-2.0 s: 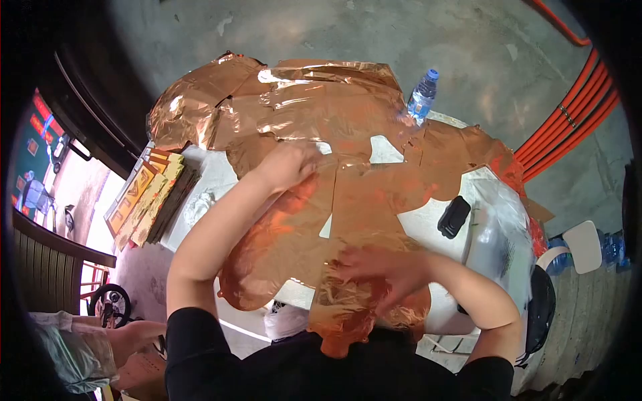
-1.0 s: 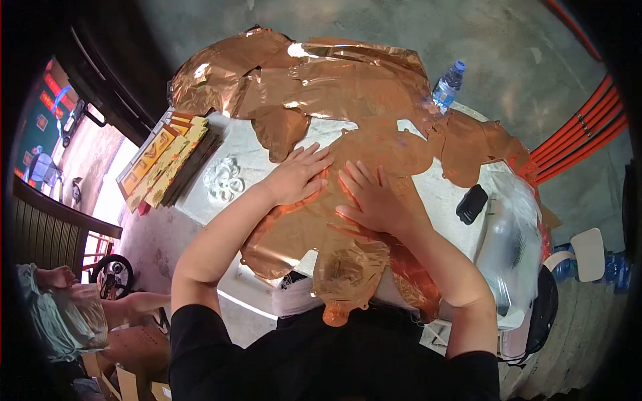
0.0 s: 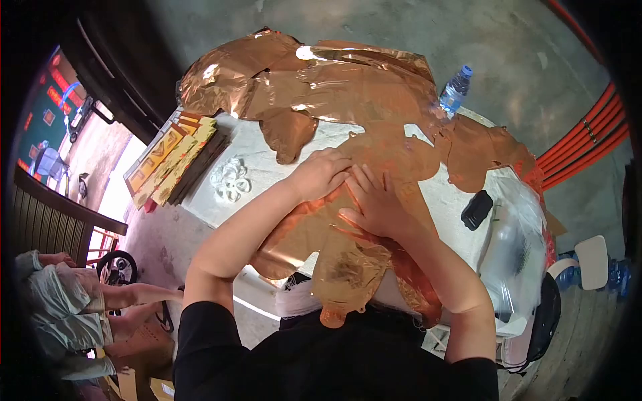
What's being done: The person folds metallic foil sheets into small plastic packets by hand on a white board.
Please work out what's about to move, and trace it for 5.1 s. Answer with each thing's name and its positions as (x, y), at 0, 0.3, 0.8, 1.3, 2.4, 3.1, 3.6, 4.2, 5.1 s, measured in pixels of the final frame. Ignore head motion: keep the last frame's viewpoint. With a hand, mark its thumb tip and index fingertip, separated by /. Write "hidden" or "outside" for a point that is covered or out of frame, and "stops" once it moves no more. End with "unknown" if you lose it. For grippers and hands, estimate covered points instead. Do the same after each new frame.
copper foil balloon sheet: (343, 211) (363, 212) (377, 212) stops
copper foil balloon sheet: (480, 152) (480, 152) (491, 152) (499, 149) (490, 147) (490, 144) (491, 144) (492, 146) (562, 72)
left hand: (344, 176)/(349, 165) (348, 185)/(352, 163) stops
right hand: (345, 212)/(352, 175) (355, 202)/(364, 168) (452, 179)/(452, 181) (468, 153)/(469, 157) (447, 157)/(452, 159) (451, 154)/(452, 152) (455, 152)/(457, 157) (464, 156)/(463, 150) (596, 82)/(589, 66)

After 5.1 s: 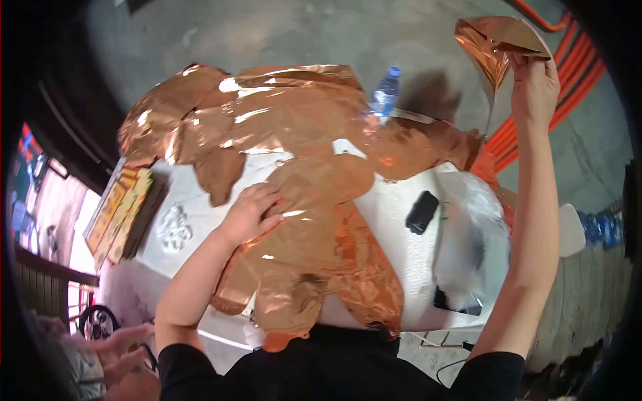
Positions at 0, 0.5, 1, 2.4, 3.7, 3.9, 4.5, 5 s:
copper foil balloon sheet: (311, 236) (302, 241) (264, 268) (248, 277) (235, 270) stops
copper foil balloon sheet: (497, 50) (396, 51) (314, 233) (301, 242) (293, 253) stops
left hand: (278, 219)/(279, 195) (279, 218)/(277, 198) (271, 220)/(283, 198) (271, 218)/(273, 199) (264, 315)/(272, 323) (266, 317)/(272, 328) (261, 314)/(268, 323) (258, 312)/(266, 317)
right hand: (538, 51)/(529, 35) (467, 29)/(447, 8) (346, 317)/(334, 303) (282, 247)/(281, 206) (274, 255)/(276, 212) (270, 254)/(274, 211) stops

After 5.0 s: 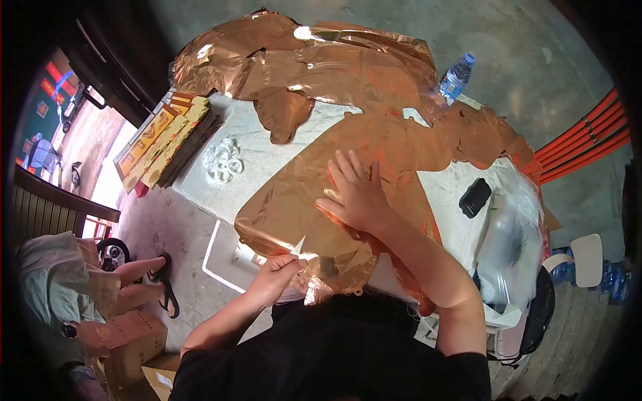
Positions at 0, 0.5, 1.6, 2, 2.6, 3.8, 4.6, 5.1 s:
copper foil balloon sheet: (286, 211) (283, 211) (357, 205) (359, 206) (363, 204) (353, 203) (347, 210) (354, 211)
copper foil balloon sheet: (351, 203) (350, 203) (370, 186) (373, 188) (375, 191) hidden hidden hidden
left hand: (303, 261)/(309, 268) (301, 261)/(308, 267) (355, 151)/(356, 145) (371, 150)/(377, 141) (388, 161)/(393, 154) stops
right hand: (322, 203)/(336, 163) (322, 204)/(331, 165) (320, 206)/(331, 165) (327, 203)/(339, 162) (366, 222)/(379, 185) (396, 191)/(390, 192) (411, 163)/(407, 140) (361, 282)/(348, 256)

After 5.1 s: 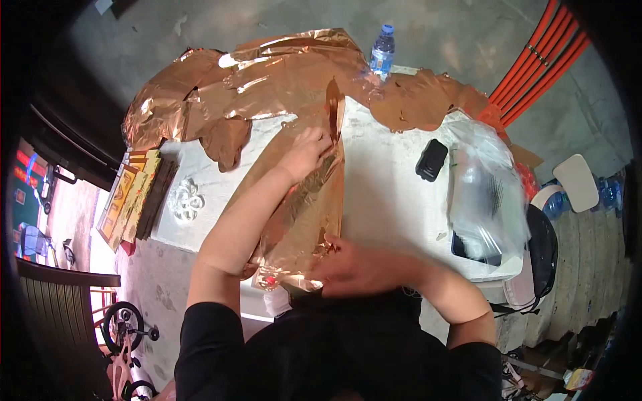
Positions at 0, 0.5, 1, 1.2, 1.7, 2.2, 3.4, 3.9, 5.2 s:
copper foil balloon sheet: (306, 211) (303, 204) (296, 199) (301, 196) (302, 198) (285, 204) (307, 196) stops
left hand: (326, 156)/(332, 144) (326, 150)/(329, 142) (286, 104)/(292, 93) (324, 130)/(333, 121) (330, 135)/(338, 125) (256, 187)/(245, 177) (308, 250)/(311, 227) (299, 206)/(292, 169) (244, 204)/(248, 190)
right hand: (325, 275)/(308, 254) (312, 179)/(327, 137) (312, 179)/(325, 143) (313, 180)/(325, 145) (304, 209)/(307, 170) (300, 217)/(307, 169) (308, 208)/(306, 175) (313, 199)/(308, 173) (307, 212)/(302, 176)

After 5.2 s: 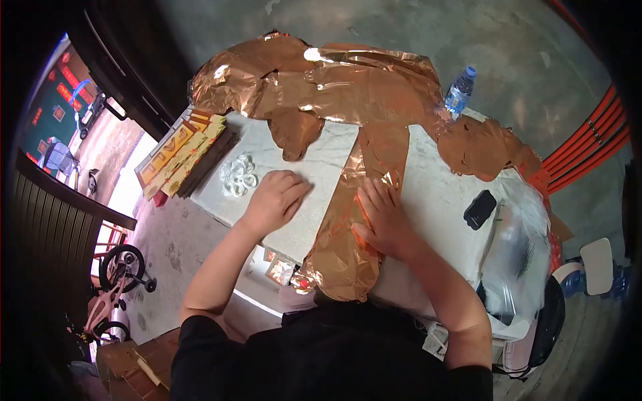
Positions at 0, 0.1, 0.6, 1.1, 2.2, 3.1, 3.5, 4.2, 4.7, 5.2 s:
copper foil balloon sheet: (361, 211) (360, 212) (361, 224) (366, 236) (376, 202) (381, 196) (381, 195) stops
left hand: (302, 198)/(310, 187) (309, 210)/(319, 200) (310, 267)/(332, 245) (331, 270)/(346, 259) (351, 220)/(347, 221) (335, 228)/(348, 214) (349, 223)/(349, 194) (343, 218)/(350, 189) (346, 210)/(354, 196) (351, 207)/(353, 184)
right hand: (358, 225)/(364, 189) (359, 225)/(364, 189) (364, 241)/(364, 203) (368, 251)/(368, 215) (395, 220)/(399, 228) (406, 201)/(403, 203) (407, 198)/(411, 196) (376, 238)/(379, 201) unknown

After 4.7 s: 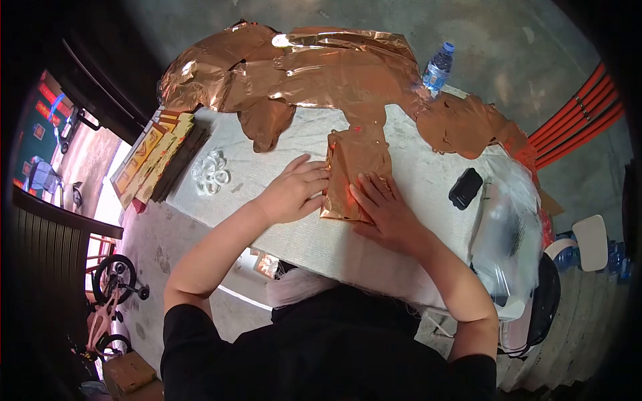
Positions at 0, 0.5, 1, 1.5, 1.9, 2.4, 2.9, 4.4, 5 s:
left hand: (322, 199)/(329, 183) (327, 195)/(327, 171) (326, 200)/(330, 167) (317, 182)/(325, 161) (329, 170)/(331, 148) (313, 165)/(318, 155) (322, 163)/(330, 157) (318, 182)/(330, 173) (331, 164)/(326, 141)

